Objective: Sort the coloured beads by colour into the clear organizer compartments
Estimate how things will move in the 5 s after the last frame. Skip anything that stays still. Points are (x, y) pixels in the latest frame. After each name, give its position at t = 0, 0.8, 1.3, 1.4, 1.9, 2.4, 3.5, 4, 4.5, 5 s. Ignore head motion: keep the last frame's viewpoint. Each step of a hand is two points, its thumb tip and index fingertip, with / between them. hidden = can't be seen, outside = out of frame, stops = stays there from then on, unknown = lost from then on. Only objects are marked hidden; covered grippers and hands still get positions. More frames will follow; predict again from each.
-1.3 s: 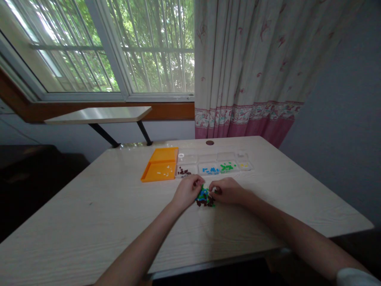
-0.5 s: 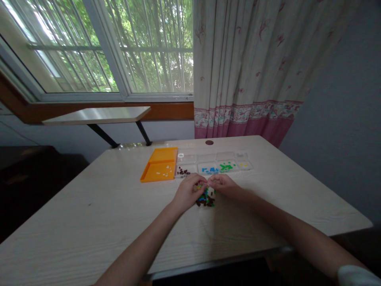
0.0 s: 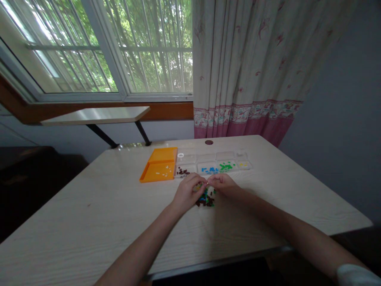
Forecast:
white bead: (207, 182) (197, 175) (197, 174) (196, 174) (166, 168) hidden hidden hidden hidden hidden
dark brown bead: hidden hidden hidden hidden (214, 190) (211, 182) (194, 170) (194, 171) (194, 170) (186, 171)
left hand: (205, 184)/(207, 184) (195, 177)/(195, 176) (194, 177)/(196, 176) (194, 176)/(194, 175) (168, 169)/(166, 170) (187, 173)/(188, 172) (194, 174)/(195, 171) (193, 174)/(194, 170) (194, 175)/(194, 171) (184, 171)/(184, 170)
right hand: (208, 181)/(208, 186) (212, 189)/(206, 186) (211, 189)/(206, 186) (213, 187)/(207, 187) (220, 192)/(214, 190) (213, 183)/(211, 183) (218, 191)/(215, 192) (217, 193)/(213, 193) (216, 192)/(213, 193) (213, 188)/(213, 188)

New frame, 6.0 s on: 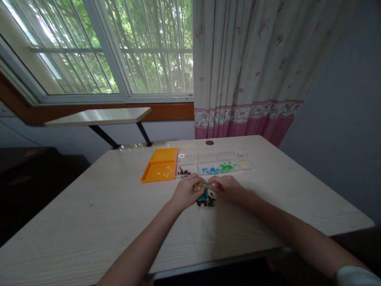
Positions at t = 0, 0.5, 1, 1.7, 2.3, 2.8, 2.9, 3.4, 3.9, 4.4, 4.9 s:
green bead: (206, 185) (208, 184) (221, 171) (222, 171) (231, 160) hidden hidden hidden hidden hidden hidden
yellow bead: (198, 188) (198, 188) (198, 188) (198, 188) (198, 183) (206, 184) (207, 185) (207, 182) (218, 171) stops
left hand: (204, 187)/(206, 185) (205, 186)/(207, 183) (193, 189)/(198, 190) (194, 188)/(197, 187) (195, 183)/(196, 184) (203, 183)/(205, 185) (204, 184)/(205, 186) (202, 181)/(204, 183) (200, 187)/(204, 184) (199, 188)/(205, 186) (199, 188)/(203, 187)
right hand: (210, 188)/(209, 184) (210, 187)/(209, 185) (222, 173)/(221, 172) (223, 173)/(221, 172) (232, 161)/(230, 158) (208, 188)/(207, 184) (209, 188)/(208, 185) (209, 185)/(209, 185) (220, 174)/(219, 172) stops

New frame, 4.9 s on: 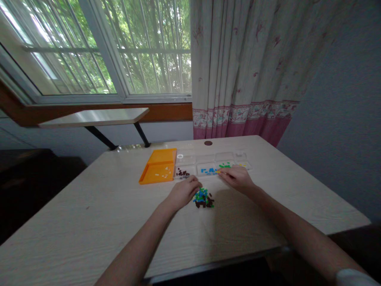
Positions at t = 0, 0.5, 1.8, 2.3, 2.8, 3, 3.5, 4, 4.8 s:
yellow bead: (217, 172) (238, 158) hidden hidden hidden hidden hidden hidden hidden
green bead: hidden hidden hidden (205, 185) (205, 184) (210, 178) (217, 173) stops
left hand: (198, 189)/(202, 188) (199, 188)/(201, 188) (204, 183)/(205, 188) (205, 185)/(206, 188) (204, 184)/(205, 189) (198, 182)/(200, 184) (197, 190)/(200, 191) stops
right hand: (220, 174)/(217, 173) (240, 160)/(239, 159) (207, 186)/(207, 184) (208, 186)/(207, 185) (209, 186)/(206, 185) (213, 180)/(211, 179) (219, 174)/(217, 173) stops

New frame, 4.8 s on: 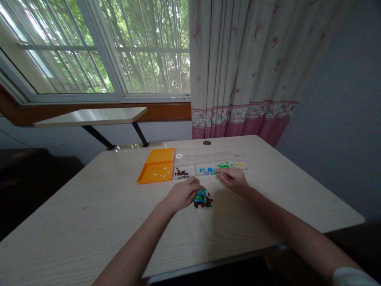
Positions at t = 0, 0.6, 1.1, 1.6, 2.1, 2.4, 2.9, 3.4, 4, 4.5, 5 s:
green bead: (215, 172) (217, 172) (228, 162) hidden hidden hidden hidden hidden hidden hidden hidden
blue bead: hidden hidden hidden hidden hidden (204, 187) (204, 185) (204, 184) (215, 172) stops
left hand: (195, 192)/(206, 188) (198, 194)/(204, 192) (199, 193)/(201, 194) (199, 192)/(201, 193) (200, 191)/(202, 191) (202, 187)/(203, 188) (204, 187)/(203, 184) (202, 186)/(203, 187) (202, 191)/(206, 190) (202, 195)/(208, 192) (201, 197)/(208, 193)
right hand: (218, 174)/(215, 173) (220, 173)/(217, 172) (230, 162)/(229, 162) (214, 179)/(211, 178) (208, 192)/(204, 191) (207, 191)/(204, 188) (208, 187)/(205, 184) (206, 188)/(205, 184) (216, 175)/(214, 172) stops

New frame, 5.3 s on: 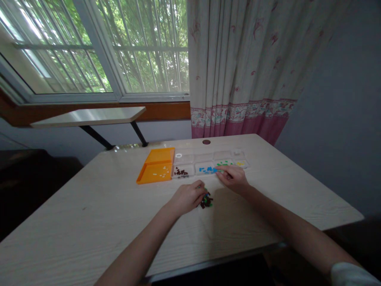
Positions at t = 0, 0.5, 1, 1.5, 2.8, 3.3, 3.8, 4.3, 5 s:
blue bead: hidden hidden hidden hidden (203, 187) (205, 181) (216, 171) (217, 171) (215, 163)
left hand: (202, 196)/(208, 194) (204, 194)/(208, 194) (204, 194)/(206, 194) (201, 191)/(202, 192) (201, 187)/(202, 188) (198, 184)/(201, 185) (187, 190)/(189, 192) stops
right hand: (217, 173)/(216, 170) (216, 171)/(215, 168) (214, 180)/(211, 179) (209, 195)/(206, 195) (207, 188)/(206, 186) (208, 182)/(208, 181) (218, 173)/(217, 171) (219, 172)/(218, 171) (218, 165)/(217, 164)

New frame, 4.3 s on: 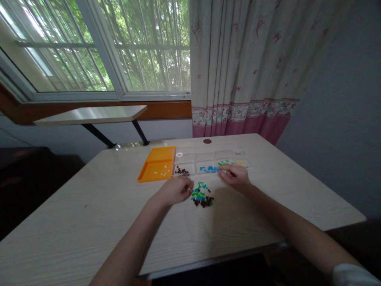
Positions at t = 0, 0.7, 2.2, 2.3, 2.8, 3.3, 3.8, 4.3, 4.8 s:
blue bead: (217, 170) (216, 162) hidden hidden hidden hidden hidden hidden hidden
blue bead: hidden hidden (207, 180) (211, 173) (215, 170) (217, 170) (216, 168) (215, 161) hidden
left hand: (190, 191)/(190, 192) (190, 190)/(191, 192) (197, 191)/(194, 191) (196, 196)/(190, 195) (195, 203)/(190, 199) (194, 199)/(192, 198) (198, 185)/(200, 186) (200, 183)/(200, 186) (202, 188)/(201, 189)
right hand: (220, 171)/(219, 170) (219, 164)/(218, 163) (210, 181)/(209, 181) (214, 176)/(213, 176) (218, 172)/(216, 172) (220, 172)/(218, 170) (218, 169)/(217, 168) (217, 165)/(216, 162) (207, 188)/(205, 187)

